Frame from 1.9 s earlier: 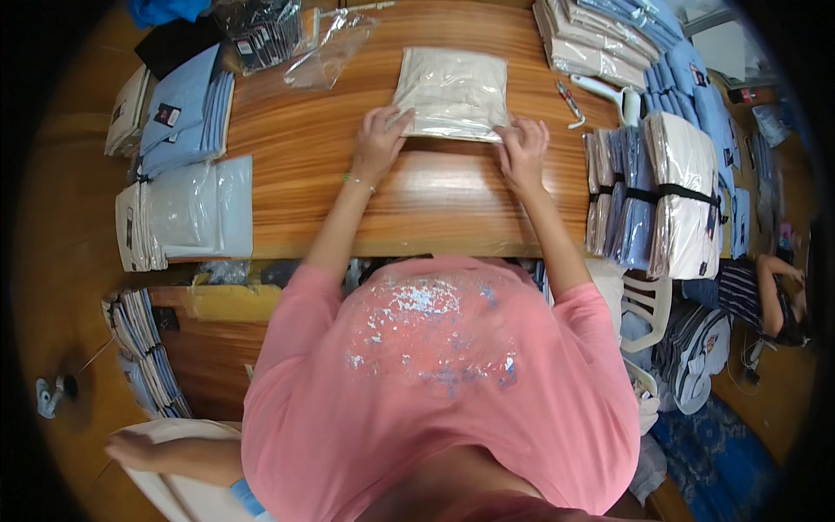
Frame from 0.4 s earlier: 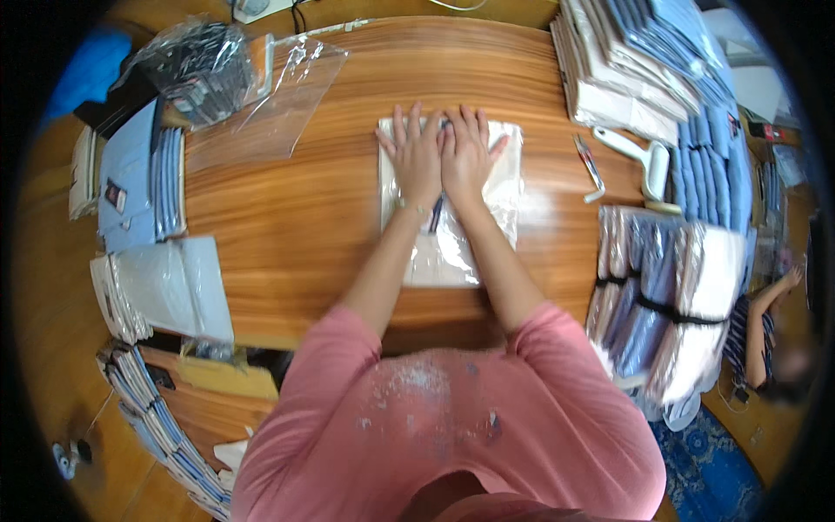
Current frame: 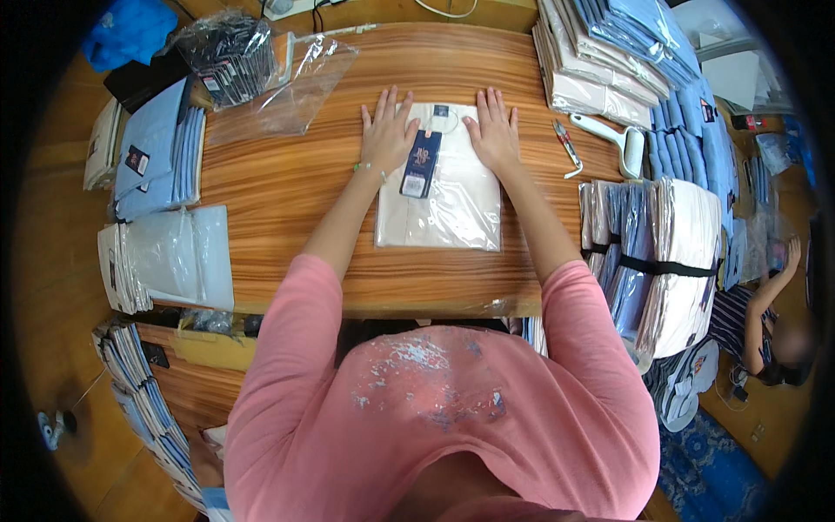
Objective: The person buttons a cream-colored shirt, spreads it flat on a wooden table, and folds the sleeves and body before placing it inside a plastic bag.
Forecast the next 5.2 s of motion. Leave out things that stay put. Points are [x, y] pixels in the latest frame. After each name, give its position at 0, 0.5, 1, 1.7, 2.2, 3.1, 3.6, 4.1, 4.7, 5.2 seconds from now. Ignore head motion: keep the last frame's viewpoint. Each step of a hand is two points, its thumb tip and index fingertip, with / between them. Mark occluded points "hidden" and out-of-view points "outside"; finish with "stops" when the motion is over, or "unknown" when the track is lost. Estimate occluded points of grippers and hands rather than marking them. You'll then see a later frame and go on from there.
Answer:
folded cream shirt in clear plastic bag: [440, 176] [436, 236] [301, 252] [105, 142] [116, 131] hidden hidden hidden hidden hidden
cream button-up shirt: hidden hidden hidden hidden hidden [597, 397] [579, 351] [585, 359] [587, 357] [605, 377]
left hand: [418, 117]/[409, 91] [339, 173]/[395, 171] [275, 230]/[280, 208] [92, 169]/[83, 172] [104, 155]/[96, 181] [500, 398]/[544, 376] [583, 342]/[586, 344] [592, 356]/[596, 354] [595, 358]/[601, 361] [625, 379]/[630, 378]
right hand: [465, 118]/[483, 91] [546, 182]/[493, 175] [390, 183]/[386, 156] [355, 186]/[352, 161] [356, 191]/[353, 167] [532, 361]/[513, 360] [583, 353]/[586, 352] [596, 365]/[596, 365] [592, 357]/[592, 355] [616, 372]/[618, 369]

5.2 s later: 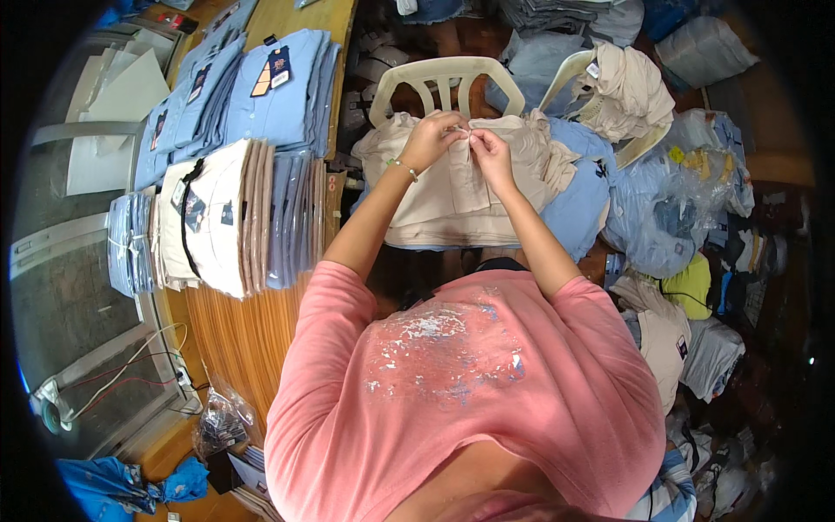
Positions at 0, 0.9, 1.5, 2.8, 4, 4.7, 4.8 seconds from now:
cream button-up shirt: [454, 176] [446, 138] [444, 192] [437, 200] [451, 195] [455, 170] [456, 166]
left hand: [466, 134]/[467, 124] [379, 94]/[375, 77] [434, 199]/[433, 191] [406, 208]/[407, 201] [428, 221]/[432, 213] [453, 222]/[460, 233] [460, 218]/[468, 232]
right hand: [470, 138]/[466, 136] [481, 63]/[467, 58] [483, 192]/[481, 181] [455, 201]/[455, 192] [483, 217]/[483, 211] [544, 144]/[534, 143] [537, 149]/[526, 150]

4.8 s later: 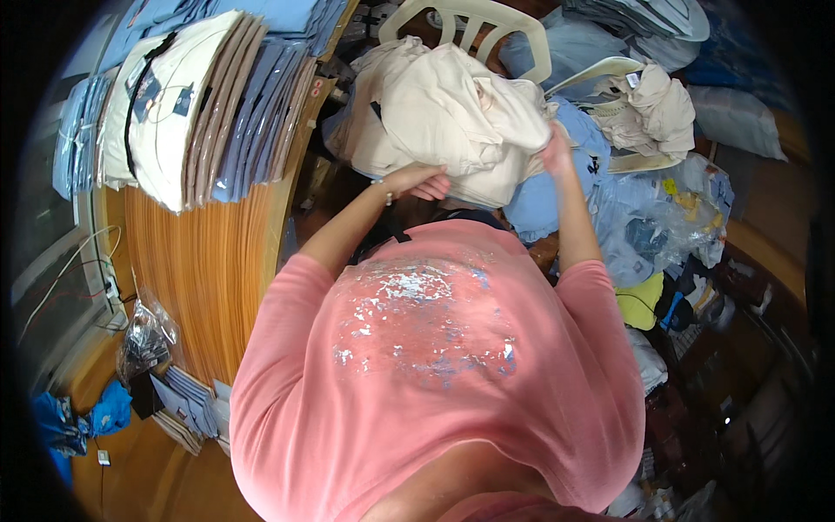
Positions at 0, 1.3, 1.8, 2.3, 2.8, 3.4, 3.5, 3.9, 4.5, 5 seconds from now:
cream button-up shirt: [457, 108] [279, 280] [147, 353] [174, 297] [230, 295] [240, 285] stops
left hand: [443, 162]/[446, 179] [197, 381]/[201, 369] [125, 420]/[123, 410] [208, 381]/[207, 378] [206, 314]/[204, 310] [204, 288]/[205, 289] [204, 287]/[205, 288] [204, 286]/[206, 287] [200, 279]/[201, 282] [197, 278]/[199, 278]
right hand: [546, 122]/[534, 118] [523, 18]/outside [56, 189]/[54, 183] [204, 183]/[201, 186] [199, 268]/[197, 266] [205, 272]/[204, 270] [205, 272]/[204, 270] [205, 272]/[203, 268] [186, 145]/[185, 135] [165, 216]/[158, 204]

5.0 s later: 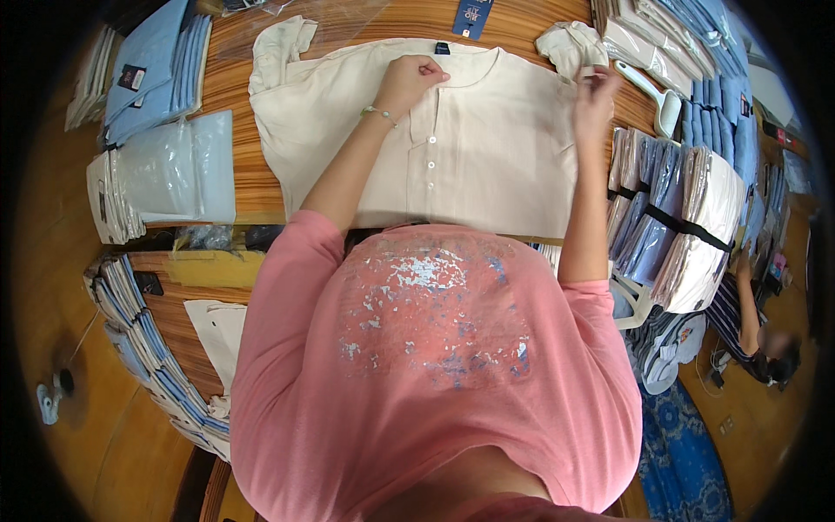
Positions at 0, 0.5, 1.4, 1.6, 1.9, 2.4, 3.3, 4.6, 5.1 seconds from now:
cream button-up shirt: [433, 141] [434, 140] [432, 141] [434, 140] [433, 141] [433, 141] [435, 141] [455, 37] [411, 53]
small thread snips: hidden [453, 99] [636, 100] stops
left hand: [449, 79]/[441, 77] [453, 77]/[445, 75] [361, 176]/[356, 178] [419, 99]/[415, 93] [426, 90]/[421, 87] [430, 88]/[422, 86] [383, 72]/[376, 64] outside [310, 126]/[287, 108]
right hand: [573, 77]/[589, 71] [450, 107]/[460, 108] [565, 83]/[577, 74] [462, 89]/[461, 84] [448, 92]/[453, 89] [449, 91]/[454, 88] [507, 75]/[513, 68] [364, 212]/[342, 161] [524, 142]/[534, 114]

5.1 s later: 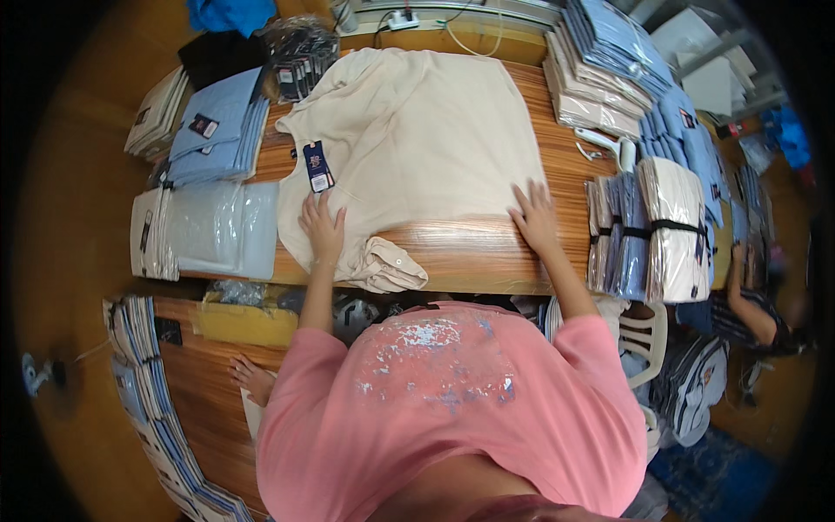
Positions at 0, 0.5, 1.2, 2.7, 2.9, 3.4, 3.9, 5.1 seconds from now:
cream button-up shirt: [417, 146] [432, 184] [429, 186] [394, 194] stops
translucent paper insert sheet: hidden hidden hidden [206, 245] [207, 230] [203, 225] [344, 211] [356, 180]
left hand: [340, 210]/[323, 193] [315, 214]/[304, 194] [333, 123]/[328, 106] [211, 261]/[210, 261] [193, 258]/[192, 257] [186, 260]/[183, 261] [369, 165]/[378, 149] [356, 223]/[344, 201]
right hand: [511, 212]/[515, 187] [513, 218]/[520, 195] [509, 117]/[514, 100] [497, 206]/[499, 183] [464, 213]/[459, 193] [449, 224]/[442, 209] [397, 212]/[397, 190] [403, 177]/[413, 147]

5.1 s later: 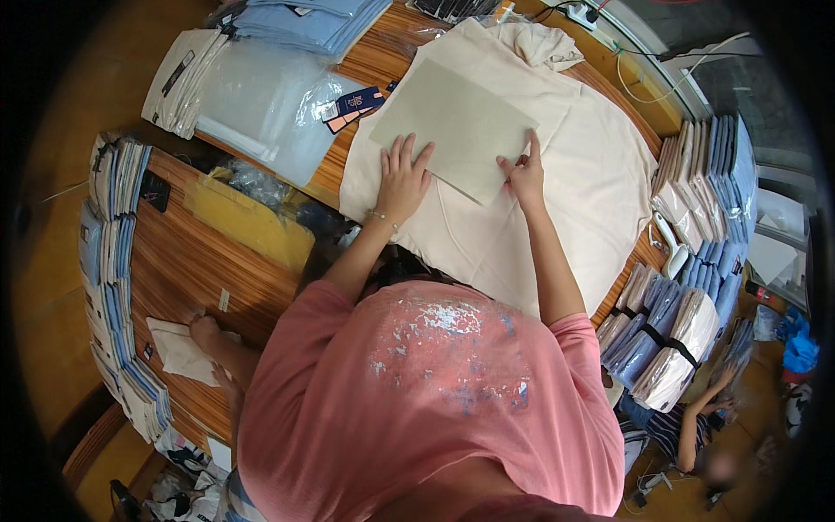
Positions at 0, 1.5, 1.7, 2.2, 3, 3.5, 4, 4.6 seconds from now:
cream button-up shirt: [515, 189] [509, 187] [527, 188] [533, 158] [514, 183] [508, 177] [492, 169] [508, 199]
left hand: [428, 173]/[431, 144] [367, 230]/[376, 227] [368, 197]/[369, 187] [496, 147]/[507, 131] [474, 179]/[481, 167] [416, 143]/[401, 118] [414, 154]/[409, 122] [394, 156]/[406, 158]
right hand: [503, 159]/[526, 136] [571, 320]/[576, 317] [599, 305]/[605, 298] [632, 253]/[627, 246] [568, 285]/[591, 274] [438, 76]/[446, 59] [534, 57]/[533, 53] [569, 253]/[578, 237]

